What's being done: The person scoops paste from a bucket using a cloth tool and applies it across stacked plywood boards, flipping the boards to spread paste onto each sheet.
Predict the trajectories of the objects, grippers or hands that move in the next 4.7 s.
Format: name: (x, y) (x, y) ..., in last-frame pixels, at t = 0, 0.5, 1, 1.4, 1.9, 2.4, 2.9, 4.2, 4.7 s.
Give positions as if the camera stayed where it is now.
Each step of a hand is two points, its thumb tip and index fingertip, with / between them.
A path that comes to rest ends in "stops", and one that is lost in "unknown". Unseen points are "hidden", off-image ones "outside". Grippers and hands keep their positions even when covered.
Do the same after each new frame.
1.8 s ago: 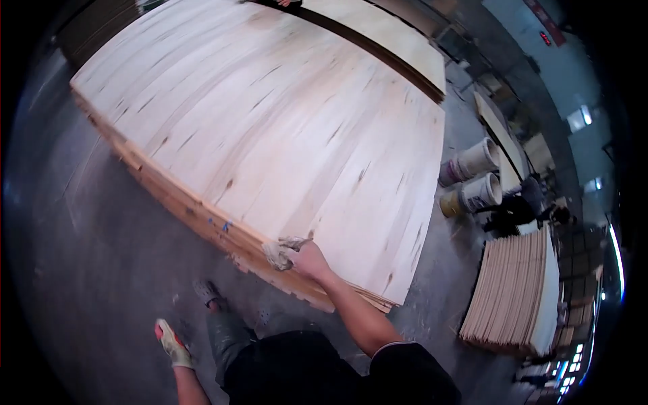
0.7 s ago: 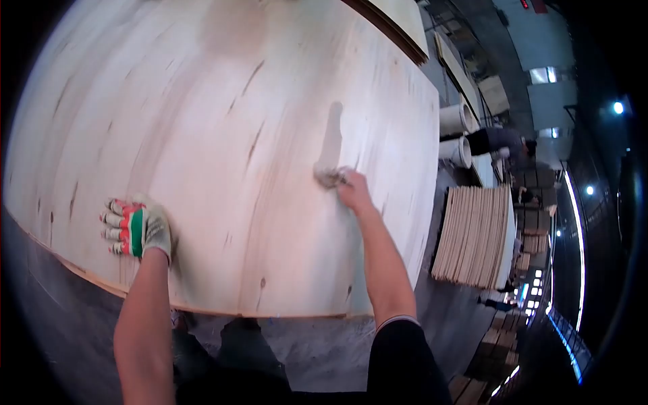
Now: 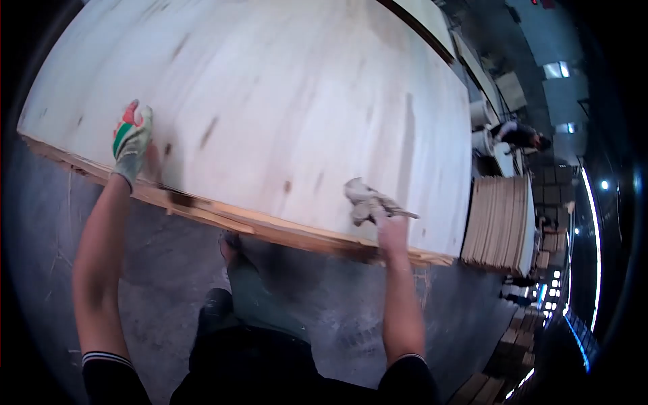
paste-covered cloth applicator tool: (369, 202) (250, 7) (195, 50) (123, 162) hidden (94, 2) hidden hidden hidden
left hand: (151, 111)/(139, 107) (76, 106)/(61, 114) (65, 113)/(51, 118) (44, 118)/(45, 111) unknown
right hand: (372, 202)/(369, 195) (255, 8)/(253, 8) (198, 51)/(196, 49) (119, 178)/(126, 166) unknown

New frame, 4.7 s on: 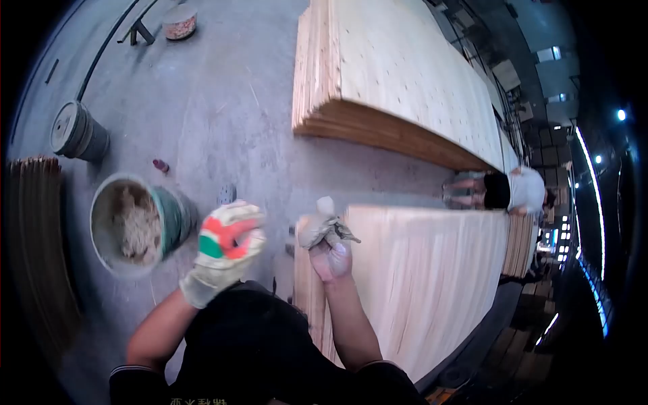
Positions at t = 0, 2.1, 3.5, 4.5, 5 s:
paste-covered cloth applicator tool: (324, 229) (314, 9) (377, 112) (380, 64) (394, 69)
left hand: (256, 235)/(258, 222) outside (400, 89)/(404, 89) (412, 83)/(417, 85) (416, 82)/(421, 84)
right hand: (332, 231)/(327, 214) (313, 9)/(314, 10) (378, 112)/(375, 113) (379, 61)/(380, 65) (393, 67)/(393, 69)

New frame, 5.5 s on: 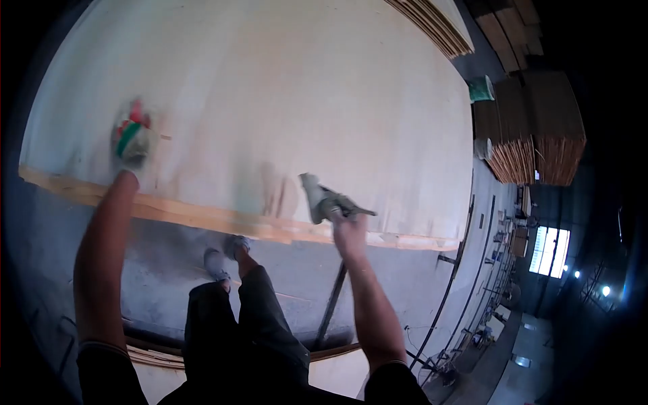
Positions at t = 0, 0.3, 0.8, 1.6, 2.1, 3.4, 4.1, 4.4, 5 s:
paste-covered cloth applicator tool: (326, 200) (270, 36) outside (220, 183) (199, 188) (109, 120) (56, 177) (59, 138) (32, 145)
left hand: (154, 116)/(142, 110) (89, 95)/(74, 102) (77, 85)/(65, 87) (83, 113)/(72, 102) (85, 106)/(77, 92) (65, 70)/(59, 66) unknown
right hand: (332, 205)/(328, 195) (273, 35)/(273, 32) outside (214, 185)/(222, 171) (207, 197)/(207, 183) (114, 126)/(112, 112) (56, 182)/(60, 170) (55, 145)/(62, 134) (29, 148)/(34, 143)

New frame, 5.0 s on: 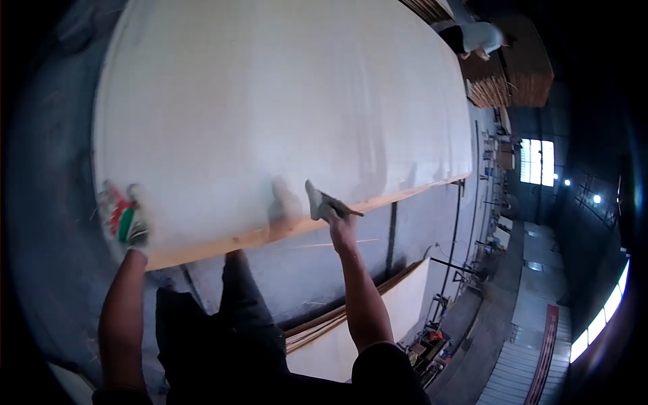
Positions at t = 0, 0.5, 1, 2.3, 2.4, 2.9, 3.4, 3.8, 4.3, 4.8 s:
paste-covered cloth applicator tool: (324, 204) (188, 163) (139, 157) (98, 288) (97, 288) hidden hidden hidden outside outside
left hand: (138, 189)/(113, 181) (109, 219)/(95, 203) (83, 144)/(83, 147) (41, 261)/(40, 249) (33, 251)/(34, 238) unknown
right hand: (327, 207)/(322, 201) (200, 176)/(197, 161) (142, 161)/(140, 151) (102, 298)/(97, 284) (96, 290)/(94, 280) unknown

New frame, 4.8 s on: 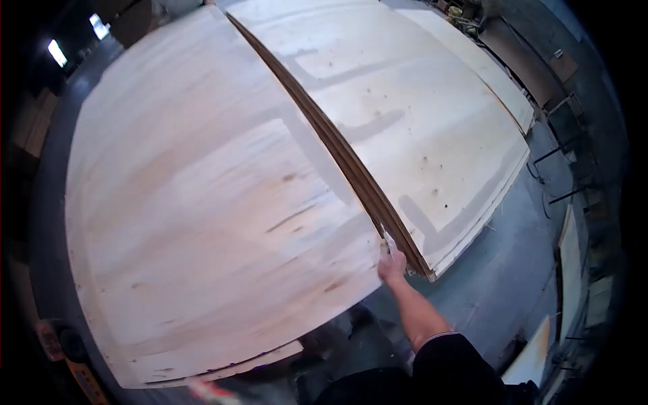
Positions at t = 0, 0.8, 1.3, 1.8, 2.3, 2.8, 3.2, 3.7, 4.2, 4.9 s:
paste-covered cloth applicator tool: (388, 243) (377, 253) (431, 273) (473, 369) (469, 373) (471, 398) hidden hidden hidden hidden
large pale plywood sheet: (208, 197) (283, 88) (478, 123) hidden hidden hidden hidden hidden hidden hidden
left hand: (197, 376)/(198, 370) (609, 162)/(597, 125) (586, 163)/(574, 153) (493, 294)/(485, 293) (484, 371)/(478, 369) (458, 394)/(455, 389) unknown
right hand: (383, 244)/(386, 236) (378, 258)/(373, 253) (436, 261)/(425, 261) (473, 370)/(470, 372) (469, 372)/(466, 372) (477, 398)/(476, 393) unknown

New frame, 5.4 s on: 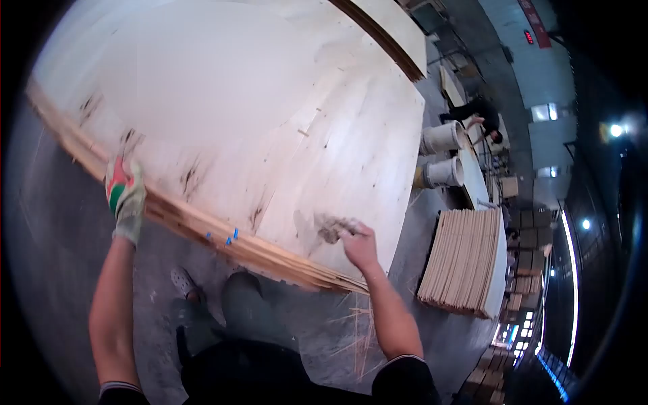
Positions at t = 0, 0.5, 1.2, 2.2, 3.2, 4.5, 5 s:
paste-covered cloth applicator tool: (333, 227) (335, 106) (276, 234) (141, 140) (118, 40) (67, 115) hidden
left hand: (133, 163)/(119, 152) (148, 113)/(131, 105) (143, 124)/(136, 102) (69, 60)/(69, 52) unknown
right hand: (342, 231)/(338, 222) (342, 106)/(344, 106) (279, 243)/(282, 233) (138, 136)/(148, 135) (118, 42)/(121, 41) (65, 115)/(72, 112) unknown

